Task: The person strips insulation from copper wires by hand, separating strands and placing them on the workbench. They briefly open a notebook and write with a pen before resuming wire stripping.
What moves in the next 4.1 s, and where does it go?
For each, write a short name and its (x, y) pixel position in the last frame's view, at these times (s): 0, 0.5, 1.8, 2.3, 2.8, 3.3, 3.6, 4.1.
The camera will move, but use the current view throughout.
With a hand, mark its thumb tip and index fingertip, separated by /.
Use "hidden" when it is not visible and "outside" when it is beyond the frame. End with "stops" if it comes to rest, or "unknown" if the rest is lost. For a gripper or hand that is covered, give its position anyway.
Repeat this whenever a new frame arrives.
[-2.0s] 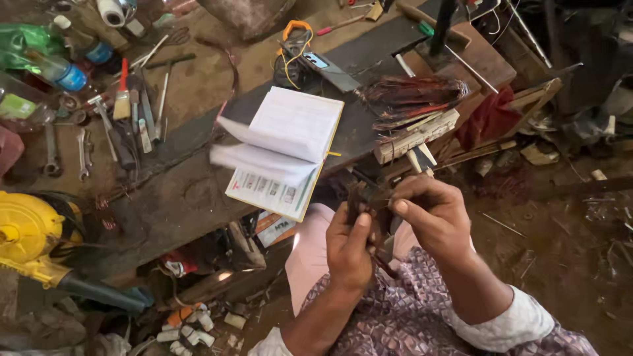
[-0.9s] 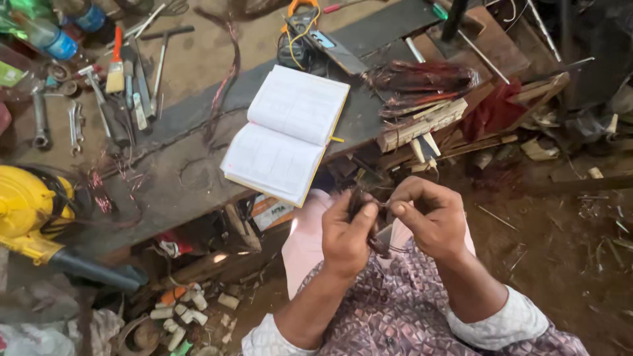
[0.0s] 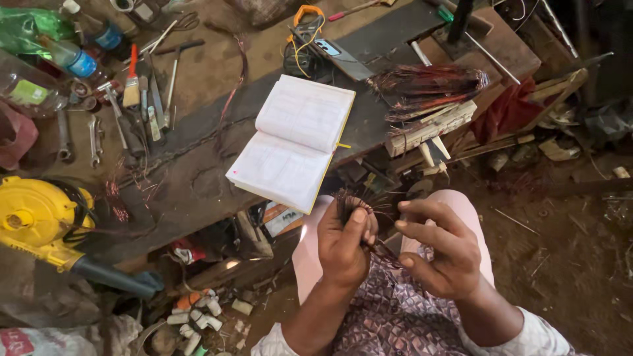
bundle of copper wire strands: (366, 225) (365, 226) (376, 225) (378, 226) (381, 227) (385, 227) (386, 228) (383, 224)
left hand: (360, 210)/(364, 210) (361, 211)/(366, 215) (370, 211)/(376, 211) (373, 214)/(378, 214) (379, 216)/(384, 216) (383, 215)/(388, 213) (386, 216)/(390, 215) (375, 213)/(379, 211)
right hand: (400, 257)/(404, 224) (394, 260)/(401, 226) (399, 265)/(408, 229) (398, 261)/(413, 212) (424, 271)/(421, 200) (415, 241)/(415, 196) (407, 222)/(410, 205) (403, 219)/(409, 216)

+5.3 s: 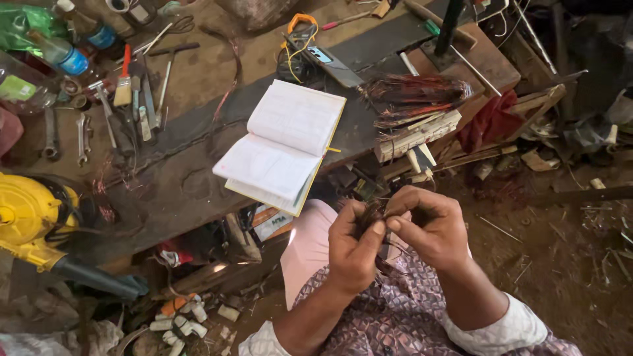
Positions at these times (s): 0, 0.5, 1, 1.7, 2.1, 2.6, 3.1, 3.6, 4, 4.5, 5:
left hand: (380, 223)/(375, 224) (376, 219)/(373, 223) (384, 221)/(381, 223) (359, 203)/(369, 197) (372, 211)/(381, 205) (373, 212)/(376, 216) (358, 207)/(365, 210) (353, 207)/(360, 210) (352, 205)/(360, 208) (352, 205)/(360, 208) (359, 209)/(363, 215)
right hand: (390, 222)/(394, 217) (393, 224)/(398, 221) (409, 215)/(392, 197) (376, 269)/(372, 252) (402, 224)/(398, 208) (399, 210)/(401, 210) (394, 225)/(400, 214) (402, 228)/(407, 216) (399, 231)/(405, 214) (394, 246)/(392, 233) (407, 237)/(406, 209)

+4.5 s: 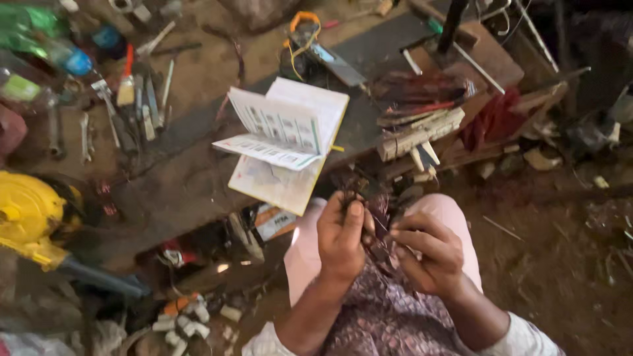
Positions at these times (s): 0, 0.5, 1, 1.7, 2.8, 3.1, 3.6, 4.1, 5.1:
left hand: (357, 203)/(364, 206) (363, 206)/(368, 212) (362, 206)/(367, 210) (361, 206)/(369, 210) (361, 206)/(369, 209) (362, 205)/(369, 208) (362, 206)/(369, 213) stops
right hand: (399, 243)/(397, 231) (412, 234)/(411, 206) (402, 257)/(396, 229) (413, 255)/(404, 210) (409, 264)/(400, 208) (408, 271)/(393, 221) (430, 261)/(410, 210) (415, 260)/(399, 211) (404, 258)/(402, 206)

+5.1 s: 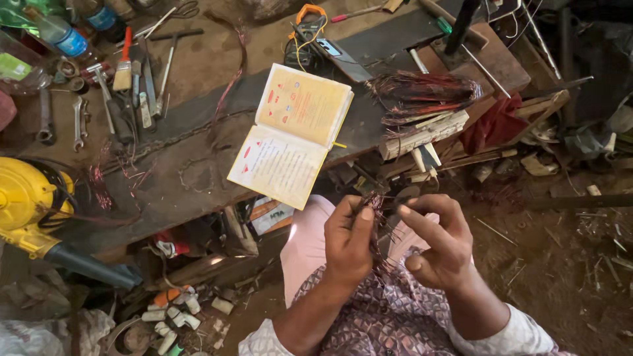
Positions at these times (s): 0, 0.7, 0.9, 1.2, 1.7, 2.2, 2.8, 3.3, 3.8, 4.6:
left hand: (368, 209)/(374, 215) (373, 211)/(378, 219) (374, 211)/(380, 218) (374, 210)/(380, 217) (373, 211)/(377, 217) (372, 212)/(378, 219) (374, 211)/(379, 216) (375, 213)/(379, 219) (375, 214)/(380, 219) (382, 217)/(386, 220)
right hand: (408, 261)/(407, 207) (440, 256)/(412, 208) (445, 253)/(413, 206) (441, 254)/(411, 209) (428, 269)/(402, 228) (430, 263)/(421, 206) (425, 273)/(415, 215) (433, 283)/(424, 222) (438, 287)/(428, 221) (429, 239)/(418, 194)

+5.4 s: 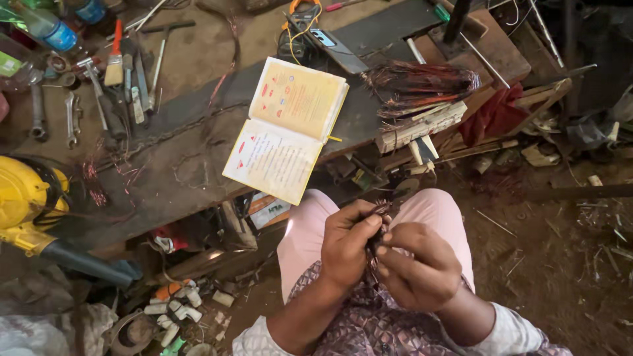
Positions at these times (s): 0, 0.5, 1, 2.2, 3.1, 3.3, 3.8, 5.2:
bundle of copper wire strands: (377, 237) (380, 224) (378, 231) (373, 223) (378, 236) (377, 238) (373, 235) (377, 225)
left hand: (375, 217)/(385, 221) (378, 220)/(385, 220) (368, 218)/(375, 219) (350, 201)/(360, 206) (351, 216)/(357, 215) (350, 218)/(358, 217) (351, 217)/(360, 216) (363, 208)/(372, 211)
right hand: (381, 258)/(384, 249) (416, 225)/(413, 212) (397, 225)/(400, 226) (384, 241)/(390, 205) (397, 255)/(393, 215) (395, 257)/(390, 220) (389, 258)/(384, 222) (394, 245)/(394, 218)

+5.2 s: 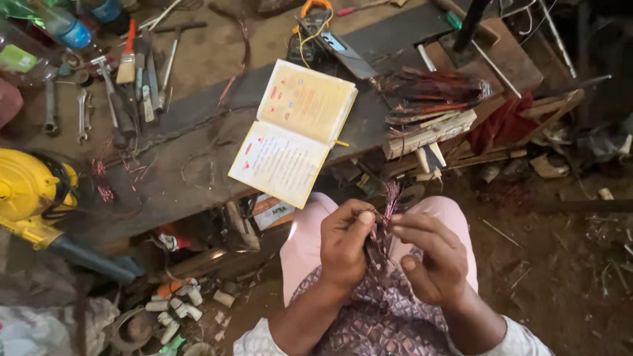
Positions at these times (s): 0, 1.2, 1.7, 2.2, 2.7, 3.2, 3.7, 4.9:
bundle of copper wire strands: (382, 232) (378, 227) (381, 235) (383, 237) (375, 247) (378, 249) (378, 246) hidden
left hand: (368, 215)/(377, 218) (375, 214)/(382, 215) (381, 223)/(382, 215) (373, 212)/(375, 213) (369, 215)/(371, 213) (368, 220)/(371, 216) (363, 216)/(367, 213) (356, 164)/(354, 164)
right hand: (399, 254)/(400, 225) (414, 265)/(411, 212) (400, 215)/(401, 205) (397, 226)/(398, 218) (397, 250)/(390, 235) (395, 218)/(399, 220) (405, 232)/(413, 215) (374, 225)/(371, 222)

